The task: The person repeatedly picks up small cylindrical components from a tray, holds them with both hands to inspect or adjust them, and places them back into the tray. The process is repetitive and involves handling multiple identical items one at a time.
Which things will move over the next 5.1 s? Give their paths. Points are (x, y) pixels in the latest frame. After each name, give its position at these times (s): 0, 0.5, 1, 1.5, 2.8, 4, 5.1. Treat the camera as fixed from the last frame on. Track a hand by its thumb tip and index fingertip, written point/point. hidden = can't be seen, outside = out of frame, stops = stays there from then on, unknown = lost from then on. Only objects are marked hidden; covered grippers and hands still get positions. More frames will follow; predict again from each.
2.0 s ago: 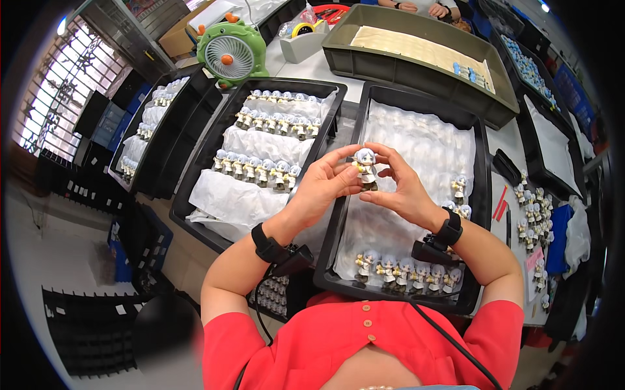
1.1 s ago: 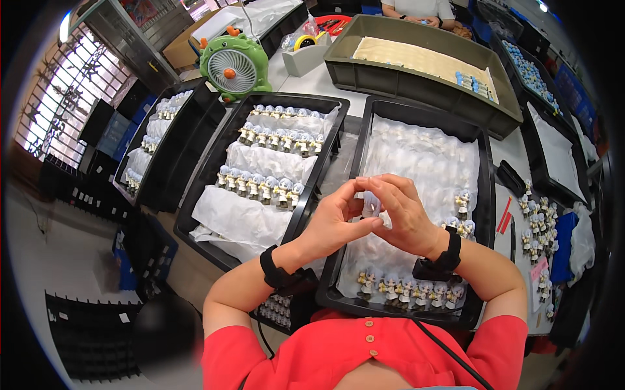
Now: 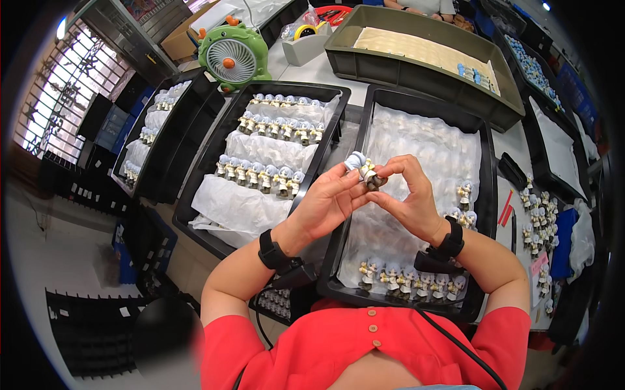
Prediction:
small blue-haired figurine: (364, 170) (306, 188) (256, 261) (268, 243) (273, 243) hidden hidden
small blue-haired figurine: (369, 274) (369, 274) (369, 274) (369, 274) (369, 274) (371, 266) (374, 175)
left hand: (354, 170)/(369, 161) (323, 198)/(328, 159) (260, 260)/(271, 238) (272, 248)/(276, 234) (279, 247)/(272, 231) (367, 230)/(367, 209) (371, 189)/(366, 155)
right hand: (374, 196)/(383, 174) (381, 197)/(384, 187) (380, 196)/(382, 191) (379, 199)/(379, 195) unknown

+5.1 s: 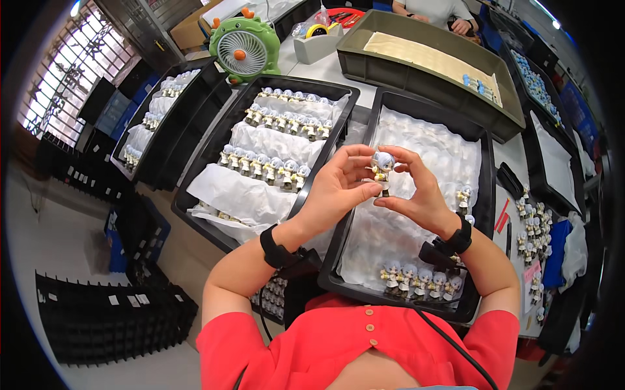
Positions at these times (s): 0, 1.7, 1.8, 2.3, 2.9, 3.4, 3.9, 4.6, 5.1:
small blue-haired figurine: (382, 173) (381, 177) (379, 174) (376, 175) (371, 196) (215, 155) (224, 183) stops
white tissue liner sheet: (238, 197) (238, 197) (238, 197) (238, 197) (250, 205) (256, 198) (253, 206) (247, 208) (244, 209)
left hand: (378, 185)/(375, 153) (370, 169)/(390, 168) (369, 168)/(391, 165) (373, 173)/(388, 162) (228, 212)/(236, 193) (207, 215)/(216, 206) (206, 209)/(214, 203) (199, 209)/(215, 202) (203, 183)/(207, 179)
right hand: (379, 204)/(386, 148) (371, 203)/(393, 144) (373, 205)/(399, 139) (376, 200)/(389, 145) (378, 223)/(367, 163) (210, 178)/(222, 153) (208, 184)/(227, 174) (210, 185)/(229, 180) (209, 188)/(226, 181)

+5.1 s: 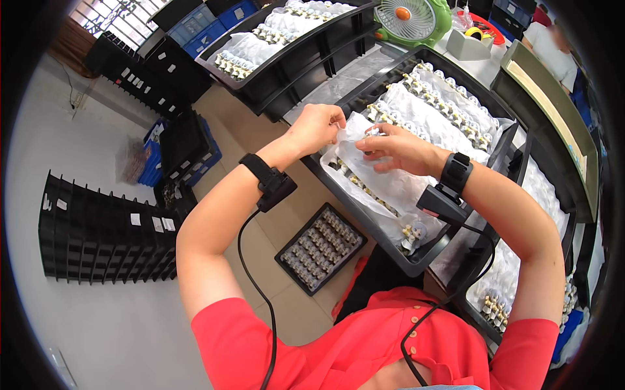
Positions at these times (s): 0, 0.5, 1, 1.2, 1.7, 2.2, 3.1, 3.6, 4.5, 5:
small blue-haired figurine: (372, 139) (364, 159) (338, 153) (340, 149) (332, 143) (329, 144) (326, 148) stops
white tissue liner sheet: (381, 181) (383, 191) (383, 188) (382, 189) (372, 186) (372, 186) (379, 184) (383, 183) (393, 186) (383, 176)
left hand: (335, 130)/(340, 128) (341, 144)/(345, 141) (339, 132)/(347, 130) (342, 119)/(349, 114) (321, 118)/(324, 110) (328, 137)/(329, 124) (333, 151)/(337, 140) (364, 194)/(360, 184) (390, 195)/(381, 177) (503, 302)/(510, 289)
right hand: (360, 142)/(364, 140) (357, 175)/(355, 160) (332, 174)/(330, 144) (332, 169)/(347, 135) (334, 154)/(341, 129) (336, 149)/(339, 135) (389, 179)/(369, 163) (441, 209)/(424, 188) (552, 266)/(557, 241) (526, 277)/(532, 256)

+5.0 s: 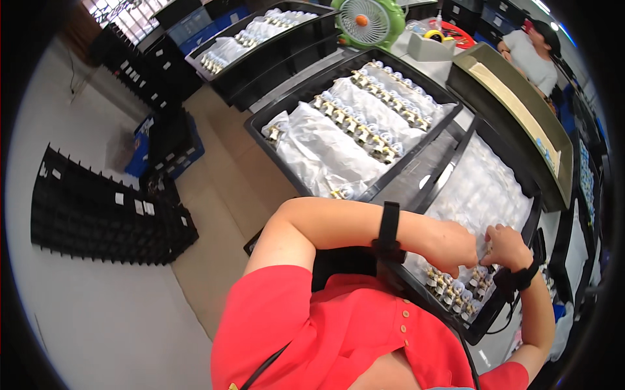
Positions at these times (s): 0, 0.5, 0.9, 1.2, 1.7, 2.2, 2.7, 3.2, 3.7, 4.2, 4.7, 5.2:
small blue-haired figurine: (484, 250) (493, 184) (476, 172) (469, 175) (473, 177) (478, 179) (480, 184) (477, 187) (480, 182) (482, 180) (304, 124) (287, 124)
left hand: (450, 276)/(459, 264) (477, 198)/(481, 161) (468, 186)/(474, 152) (464, 183)/(467, 155) (469, 187)/(472, 158) (469, 169)/(472, 158) (463, 169)/(467, 167) (466, 186)/(472, 182) (463, 162)/(474, 174) (472, 169)/(481, 167) (309, 135)/(307, 118) (279, 138)/(281, 126)
right hand: (486, 262)/(492, 240) (492, 205)/(501, 174) (468, 188)/(483, 160) (457, 201)/(480, 159) (453, 198)/(488, 159) (454, 200)/(495, 152) (453, 206)/(495, 156) (443, 211)/(489, 161) (447, 209)/(490, 153) (455, 210)/(476, 163) (467, 195)/(472, 172) (471, 190)/(473, 177)

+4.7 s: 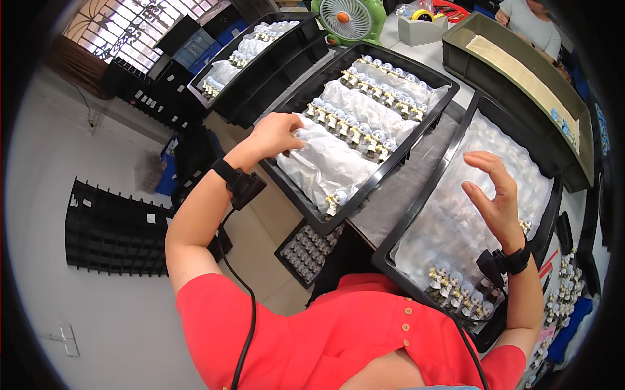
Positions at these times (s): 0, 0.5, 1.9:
small blue-haired figurine: (295, 136) (288, 135) (292, 150)
small blue-haired figurine: (524, 227) hidden (521, 209)
left hand: (303, 144)/(301, 127) (284, 148)/(283, 137) (477, 214)/(490, 190)
right hand: (467, 186)/(469, 160) (474, 179)/(474, 164) (521, 212)/(524, 195)

